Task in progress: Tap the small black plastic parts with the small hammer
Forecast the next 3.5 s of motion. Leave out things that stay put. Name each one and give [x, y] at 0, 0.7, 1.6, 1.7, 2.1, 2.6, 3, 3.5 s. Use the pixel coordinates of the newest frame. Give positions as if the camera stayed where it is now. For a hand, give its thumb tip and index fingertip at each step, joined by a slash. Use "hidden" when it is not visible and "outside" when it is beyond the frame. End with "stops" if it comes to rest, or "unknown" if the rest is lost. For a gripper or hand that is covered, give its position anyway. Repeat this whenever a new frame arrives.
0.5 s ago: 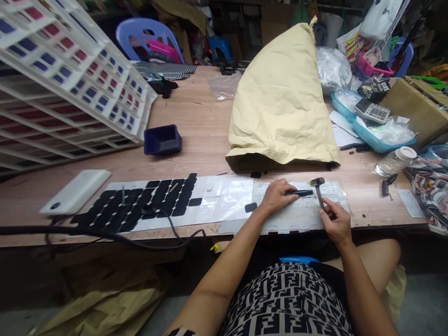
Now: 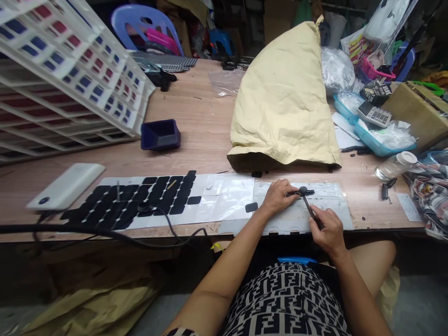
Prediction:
small hammer: [310, 209] [330, 203] [332, 205] [335, 205] [341, 205] [339, 206] [328, 204] [311, 199]
right hand: [314, 218]/[309, 205] [329, 208]/[330, 197] [331, 210]/[330, 199] [334, 210]/[333, 199] [339, 211]/[340, 199] [338, 211]/[338, 200] [328, 209]/[327, 199] [312, 205]/[308, 193]

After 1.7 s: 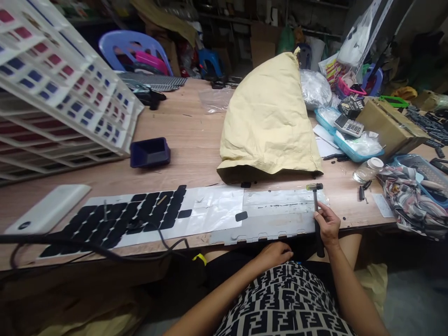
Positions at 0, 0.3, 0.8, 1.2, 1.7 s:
small hammer: [316, 207] [322, 207] [320, 208] [311, 207] [294, 203]
left hand: [293, 255]/[292, 252] [308, 201]/[307, 203] [311, 183]/[308, 182] [284, 196]/[286, 190] [284, 194]/[286, 190]
right hand: [315, 212]/[315, 202] [320, 212]/[321, 202] [319, 213]/[319, 203] [310, 212]/[309, 203] [296, 209]/[292, 198]

